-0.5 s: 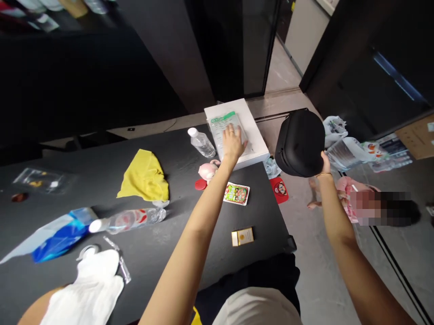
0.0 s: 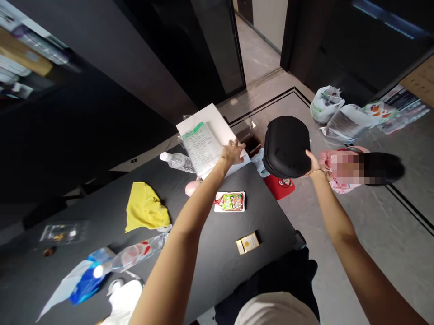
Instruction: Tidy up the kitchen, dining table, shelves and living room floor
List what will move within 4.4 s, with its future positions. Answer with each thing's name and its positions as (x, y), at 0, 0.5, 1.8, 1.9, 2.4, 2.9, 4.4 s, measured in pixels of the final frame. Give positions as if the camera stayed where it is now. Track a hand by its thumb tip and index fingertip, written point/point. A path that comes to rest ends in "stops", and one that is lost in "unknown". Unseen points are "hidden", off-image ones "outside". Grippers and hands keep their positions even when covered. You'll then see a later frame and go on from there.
black zippered hard case: (288, 147) hidden hidden (209, 144) hidden hidden hidden
white box lid: (213, 142) (213, 141) (179, 126) (187, 126) (206, 137) stops
clear bag with green print: (201, 147) (199, 148) (169, 135) (172, 135) (200, 145) (196, 145) (196, 145)
green snack pouch with red cap: (231, 201) (231, 201) (231, 201) (231, 201) (231, 201) (228, 199) (234, 181)
left hand: (242, 159)/(244, 145) (241, 159)/(244, 151) (197, 163)/(180, 149) (200, 163)/(187, 148) (235, 159)/(224, 149) (180, 223)/(173, 216) (161, 260)/(143, 269)

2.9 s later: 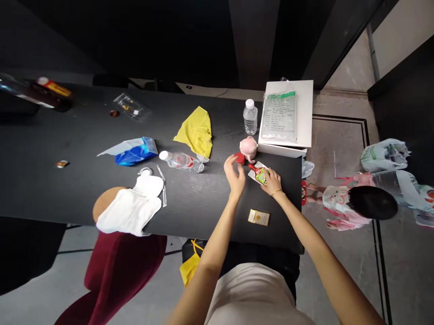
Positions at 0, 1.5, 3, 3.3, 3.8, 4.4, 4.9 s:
green snack pouch with red cap: (260, 174) (277, 165) stops
small gold cigarette pack: (258, 218) (258, 218) (253, 218) (274, 191) (279, 189) stops
yellow cleaning cloth: (196, 132) (196, 132) (196, 132) (196, 132) (198, 137) (213, 150) (203, 139)
left hand: (239, 165)/(238, 157) (196, 180)/(181, 177) (231, 154)/(229, 147) (207, 180)/(207, 172) (209, 149)/(212, 149) (223, 145)/(222, 137) (216, 131)/(210, 123)
right hand: (262, 186)/(262, 170) (244, 160)/(247, 162) (246, 225)/(247, 211) (264, 198)/(276, 188) (232, 192)/(247, 180) (216, 152)/(222, 137) (207, 163)/(211, 154)

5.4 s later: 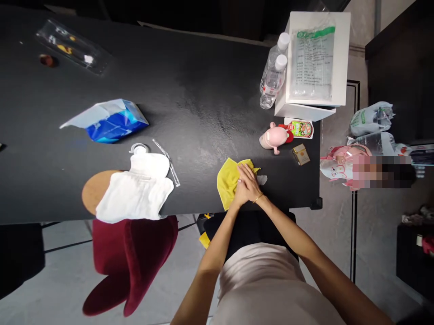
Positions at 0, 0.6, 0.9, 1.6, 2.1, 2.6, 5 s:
small gold cigarette pack: (300, 154) (300, 154) (304, 158) (217, 199) (206, 166) (197, 175) (197, 175)
yellow cleaning cloth: (233, 181) (292, 194) (307, 187) (271, 177) (243, 184) (232, 183) (206, 191)
white cloth towel: (136, 191) (136, 191) (136, 191) (136, 191) (136, 191) (113, 212) outside
small round white lid: (139, 150) (139, 150) (139, 150) (139, 150) (139, 150) (139, 150) (140, 173)
left hand: (250, 184)/(244, 169) (291, 173)/(301, 168) (307, 158)/(312, 156) (226, 207)/(212, 202) (204, 174)/(187, 171) (68, 260)/(76, 253) outside
right hand: (239, 179)/(236, 166) (297, 198)/(294, 188) (300, 184)/(313, 178) (276, 181)/(273, 168) (234, 196)/(233, 180) (223, 190)/(228, 173) (116, 178)/(119, 175)

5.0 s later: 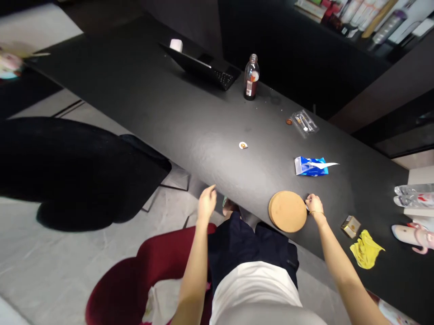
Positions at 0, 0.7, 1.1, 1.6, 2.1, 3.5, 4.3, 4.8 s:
glass bottle of dark drink: (252, 78) (252, 78) (252, 78) (252, 78) (252, 78) (225, 85) (197, 94) (179, 100)
brown bottle cap: (289, 122) (289, 122) (289, 122) (289, 122) (289, 122) (267, 96) (245, 129) (269, 124)
small yellow jelly cup: (243, 145) (250, 148) (256, 167) stops
small round white lid: (309, 200) (303, 150) (300, 127) hidden hidden hidden hidden hidden
left hand: (214, 193)/(217, 188) (251, 144)/(252, 146) (260, 157)/(262, 160) (259, 151)/(261, 154) (260, 145)/(262, 149) (234, 81)/(219, 62) unknown

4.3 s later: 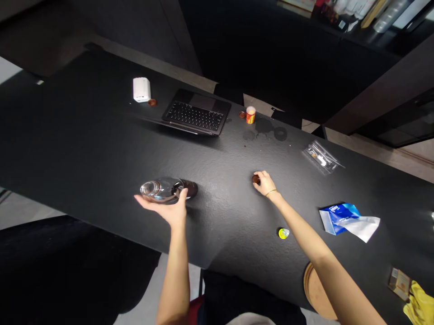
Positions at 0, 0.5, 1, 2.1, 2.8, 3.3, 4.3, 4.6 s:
glass bottle of dark drink: (191, 171) (169, 188) (169, 188) (169, 188) (163, 191) (159, 191) (13, 169) outside
brown bottle cap: (256, 180) (282, 166) (320, 158) hidden hidden hidden hidden hidden
brown bottle cap: (242, 115) (242, 115) (246, 118) (216, 204) (100, 204) (113, 200) outside outside
right hand: (256, 183)/(255, 175) (281, 167)/(283, 161) (315, 157)/(325, 150) (208, 208)/(218, 196) (122, 207)/(115, 197) (113, 187)/(145, 185) outside/(34, 147) (98, 108)/(117, 99)

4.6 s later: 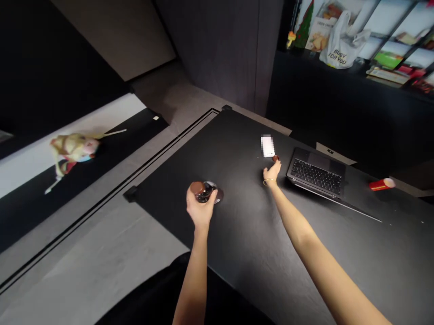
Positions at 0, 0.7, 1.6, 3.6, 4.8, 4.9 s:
glass bottle of dark drink: (207, 192) (196, 172) hidden hidden hidden hidden
brown bottle cap: (196, 188) (182, 167) hidden hidden hidden hidden
brown bottle cap: (276, 159) (269, 206) outside hidden hidden hidden
left hand: (215, 190)/(197, 184) (232, 191)/(214, 182) (413, 324)/(415, 324) outside outside outside
right hand: (266, 168)/(277, 161) (268, 197)/(267, 197) outside outside outside outside

